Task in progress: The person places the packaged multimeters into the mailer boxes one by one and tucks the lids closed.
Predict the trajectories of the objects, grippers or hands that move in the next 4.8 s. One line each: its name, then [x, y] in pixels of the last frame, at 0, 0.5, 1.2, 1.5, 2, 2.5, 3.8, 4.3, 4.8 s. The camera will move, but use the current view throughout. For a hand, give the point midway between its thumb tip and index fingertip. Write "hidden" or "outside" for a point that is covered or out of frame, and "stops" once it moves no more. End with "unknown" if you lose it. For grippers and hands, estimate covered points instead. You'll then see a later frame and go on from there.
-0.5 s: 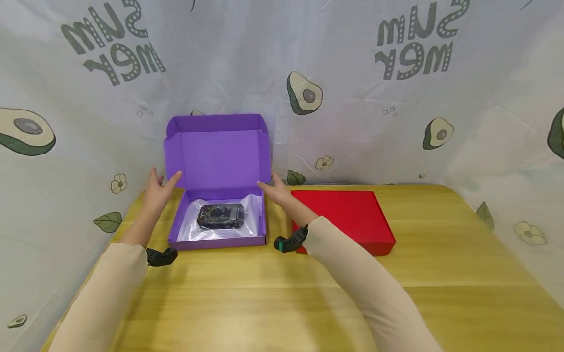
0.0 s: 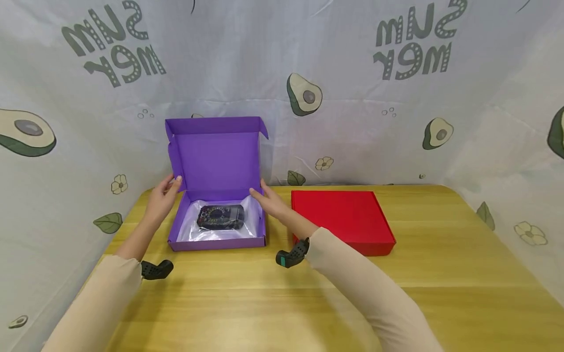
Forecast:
purple mailer box: [219, 198] [216, 206] [214, 211] [214, 216] [215, 223] [217, 225] [215, 224] [215, 227] [217, 228]
left hand: [181, 175] [167, 184] [161, 184] [169, 183] [178, 218] [175, 230] [171, 234] [175, 242] [173, 248]
right hand: [266, 184] [275, 189] [279, 189] [276, 193] [269, 219] [269, 224] [269, 222] [271, 226] [273, 236]

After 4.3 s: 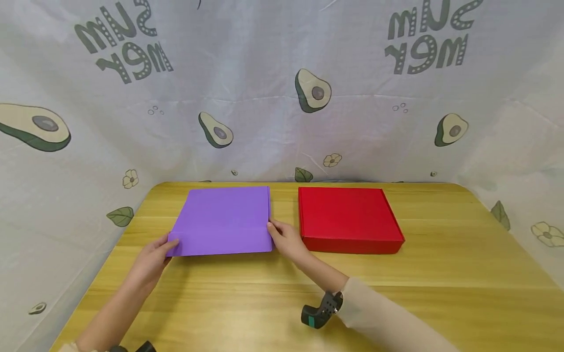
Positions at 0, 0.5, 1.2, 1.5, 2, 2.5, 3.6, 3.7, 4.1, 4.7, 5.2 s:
left hand: [183, 237] [182, 243] [185, 245] [186, 244] [191, 228] [192, 231] [192, 230] [192, 230] [192, 230] [192, 232] [198, 235]
right hand: [277, 222] [279, 233] [282, 238] [283, 238] [271, 233] [274, 235] [276, 236] [276, 235] [274, 237] [277, 216] [278, 217]

